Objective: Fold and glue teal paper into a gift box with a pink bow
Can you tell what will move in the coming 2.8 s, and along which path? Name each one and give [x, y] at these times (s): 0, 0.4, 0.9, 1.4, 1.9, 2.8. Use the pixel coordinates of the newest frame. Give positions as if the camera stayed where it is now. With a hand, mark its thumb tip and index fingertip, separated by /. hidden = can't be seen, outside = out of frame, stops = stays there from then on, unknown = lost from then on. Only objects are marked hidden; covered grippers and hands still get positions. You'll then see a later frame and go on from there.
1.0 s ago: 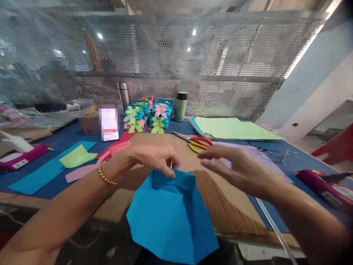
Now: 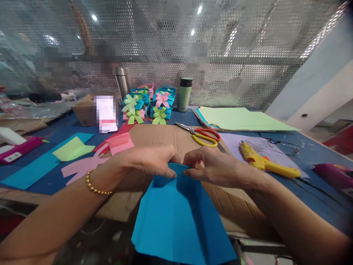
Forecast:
creased teal paper sheet: [179, 215] [177, 218] [178, 215] [180, 222] [179, 219] [189, 169]
left hand: [172, 176]/[167, 174] [174, 178]/[167, 172] [172, 176]/[162, 172] [178, 178]/[167, 176] [178, 177]/[168, 175] [176, 149]/[177, 148]
right hand: [189, 173]/[189, 175] [190, 175]/[189, 178] [191, 175]/[196, 178] [191, 177]/[191, 179] [185, 168]/[190, 173] [193, 147]/[192, 149]

